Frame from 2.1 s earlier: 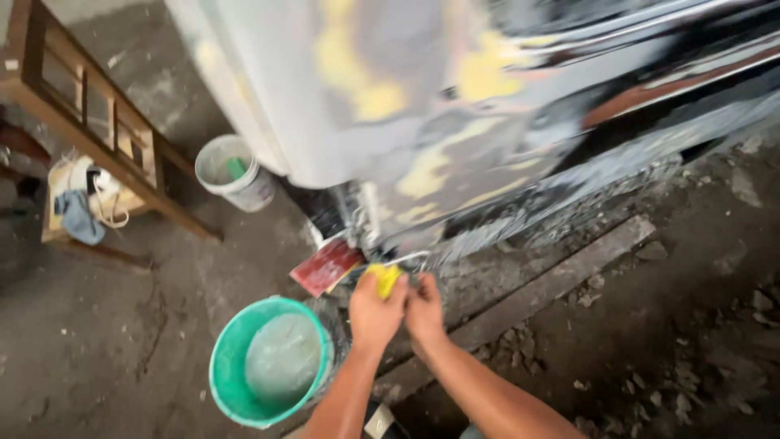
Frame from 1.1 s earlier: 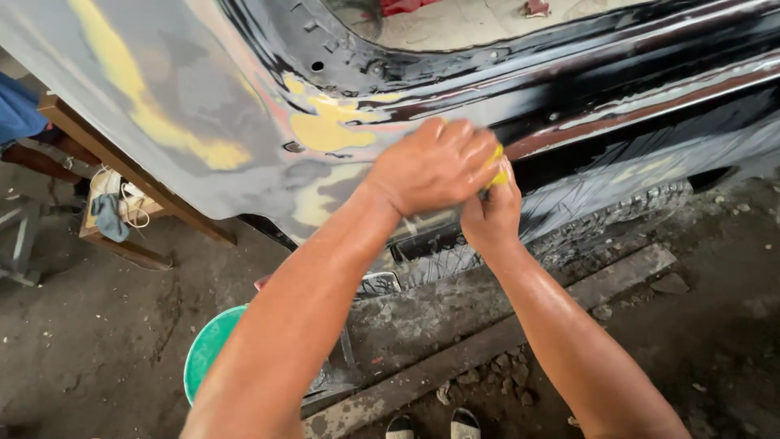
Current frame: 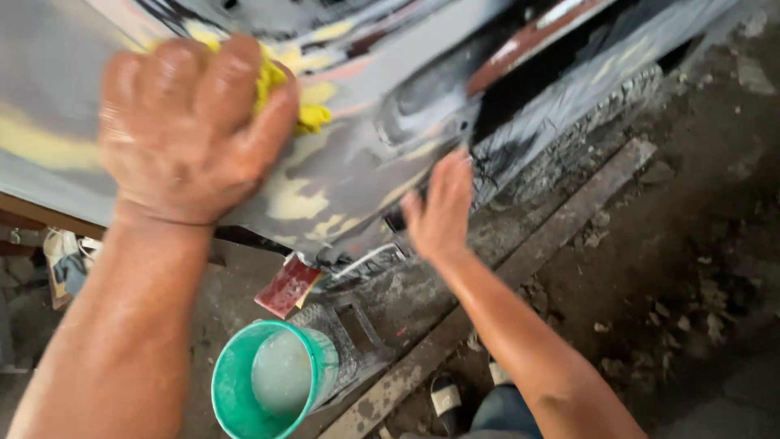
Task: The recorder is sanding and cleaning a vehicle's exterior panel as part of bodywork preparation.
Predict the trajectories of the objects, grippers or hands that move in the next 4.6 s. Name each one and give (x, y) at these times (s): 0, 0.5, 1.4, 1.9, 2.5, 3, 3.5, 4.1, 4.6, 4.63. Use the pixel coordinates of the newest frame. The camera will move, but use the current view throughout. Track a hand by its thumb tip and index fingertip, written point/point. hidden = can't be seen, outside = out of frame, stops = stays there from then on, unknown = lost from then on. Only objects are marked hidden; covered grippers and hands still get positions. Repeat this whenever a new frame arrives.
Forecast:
yellow cloth: (278, 91) (301, 119) (335, 104) (370, 99) (405, 134) (486, 113) (486, 105) (489, 102) stops
small dark sandpaper block: (427, 185) (403, 156) (418, 174) (438, 170) (496, 129) (429, 198) hidden hidden hidden hidden
left hand: (253, 103)/(258, 95) (256, 123)/(270, 121) (305, 106)/(308, 104) (355, 103)/(340, 103) (405, 146)/(401, 126) (470, 120)/(461, 109) (475, 108)/(462, 100) (476, 108)/(464, 103) stops
right hand: (409, 194)/(446, 157) (360, 208)/(404, 155) (401, 170)/(414, 163) (434, 157)/(450, 150) (478, 133)/(492, 128) (422, 180)/(437, 162) (395, 185)/(423, 164) (387, 191)/(412, 165) (373, 203)/(386, 178) (400, 183)/(414, 165)

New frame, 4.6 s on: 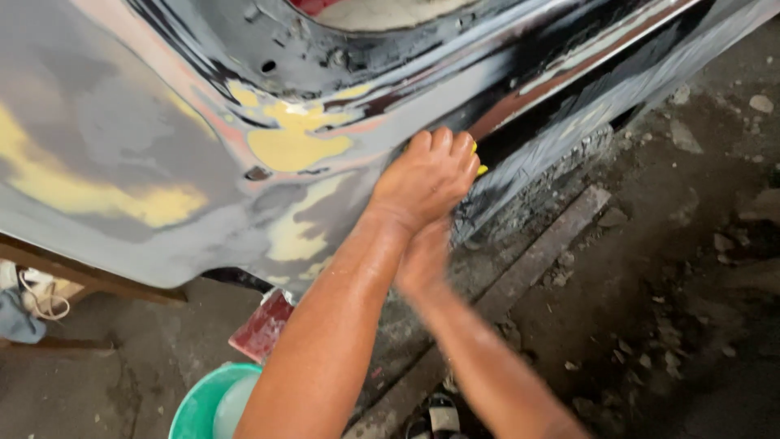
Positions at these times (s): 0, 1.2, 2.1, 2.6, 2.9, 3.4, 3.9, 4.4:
yellow cloth: (478, 161) (474, 167) (469, 177) (472, 177) (470, 181) (466, 182) (467, 180) (463, 190)
left hand: (462, 170)/(452, 167) (457, 176)/(449, 178) (453, 183)/(443, 183) (453, 188)/(445, 185) (462, 183)/(446, 185) (451, 183)/(439, 182) (448, 191)/(435, 185) (448, 197)/(434, 194)
right hand: (390, 230)/(403, 213) (375, 256)/(393, 247) (452, 213)/(451, 210) (460, 203)/(468, 205) (397, 273)/(383, 254) (389, 254)/(399, 252) (379, 256)/(395, 249) (380, 261)/(392, 253)

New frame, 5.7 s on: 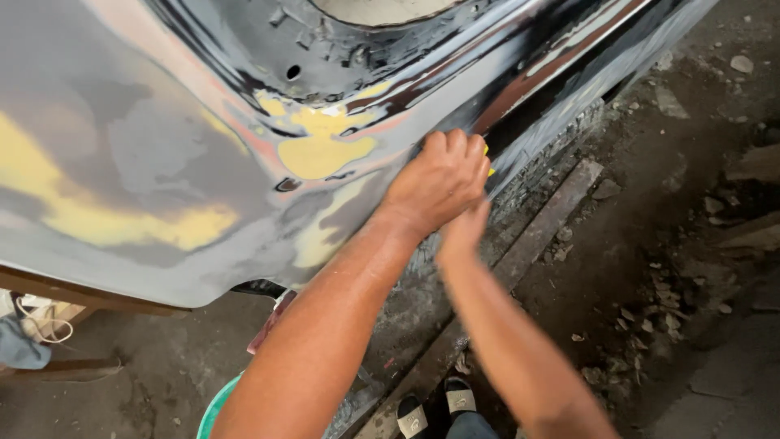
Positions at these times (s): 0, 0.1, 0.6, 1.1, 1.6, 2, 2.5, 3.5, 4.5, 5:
right hand: (478, 194)/(460, 175) (470, 171)/(478, 175) (474, 164)/(478, 170) (459, 172)/(458, 167) (440, 191)/(431, 186) (386, 239)/(403, 237) (395, 242)/(403, 226) (433, 210)/(433, 207) (468, 169)/(471, 174) (487, 163)/(491, 161)

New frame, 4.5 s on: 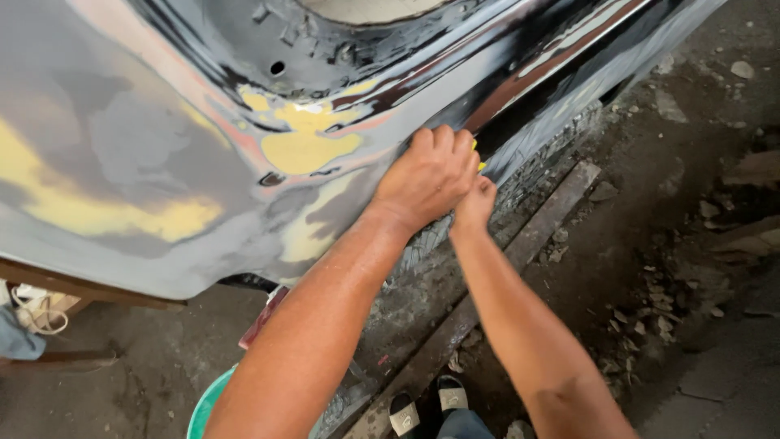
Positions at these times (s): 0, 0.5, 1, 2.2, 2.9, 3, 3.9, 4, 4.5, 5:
left hand: (462, 168)/(449, 168) (460, 166)/(450, 167) (465, 169)/(452, 168) (469, 170)/(456, 167) (478, 180)/(458, 167) (476, 160)/(459, 165) (473, 166)/(456, 160) (470, 159)/(456, 161) stops
right hand: (463, 172)/(467, 178) (482, 167)/(486, 165) (458, 174)/(458, 174) (467, 178)/(464, 178) (455, 190)/(450, 181) (404, 239)/(409, 222) (467, 173)/(476, 173) (421, 216)/(427, 204) (456, 182)/(449, 171) (474, 166)/(462, 162)

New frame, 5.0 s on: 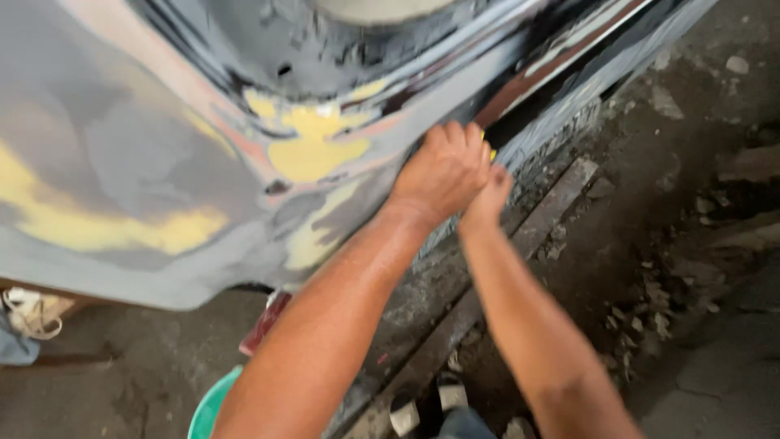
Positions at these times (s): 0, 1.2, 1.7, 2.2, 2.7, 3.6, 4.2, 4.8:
yellow cloth: (489, 149) (490, 145) (494, 156) (497, 156) (499, 155) hidden hidden (498, 184)
left hand: (478, 156)/(462, 157) (474, 156)/(461, 160) (476, 165)/(463, 163) (486, 169)/(466, 161) (480, 164)/(466, 161) (481, 159)/(469, 160) (485, 160)/(472, 158) (480, 189)/(470, 188)
right hand: (474, 164)/(462, 160) (449, 205)/(439, 186) (454, 173)/(451, 171) (476, 172)/(465, 159) (493, 165)/(476, 154) (432, 203)/(441, 184) (455, 177)/(455, 175) (403, 245)/(414, 230)

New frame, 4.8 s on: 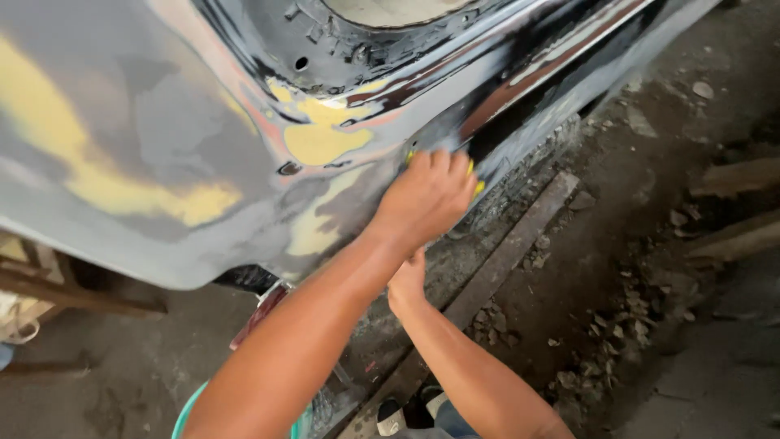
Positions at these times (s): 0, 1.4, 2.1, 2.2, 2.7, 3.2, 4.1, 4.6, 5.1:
yellow cloth: (474, 179) outside outside outside (243, 424) outside outside (268, 338) (258, 274)
small dark sandpaper block: hidden outside (237, 426) outside outside outside outside (240, 356) (282, 350)
left hand: (458, 184)/(449, 183) outside outside outside outside outside outside (250, 350)/(265, 343) (284, 349)/(294, 346)
right hand: (387, 242)/(398, 228) outside (240, 431)/(236, 422) outside outside/(259, 428) outside outside (276, 336)/(270, 308) (276, 300)/(231, 316)

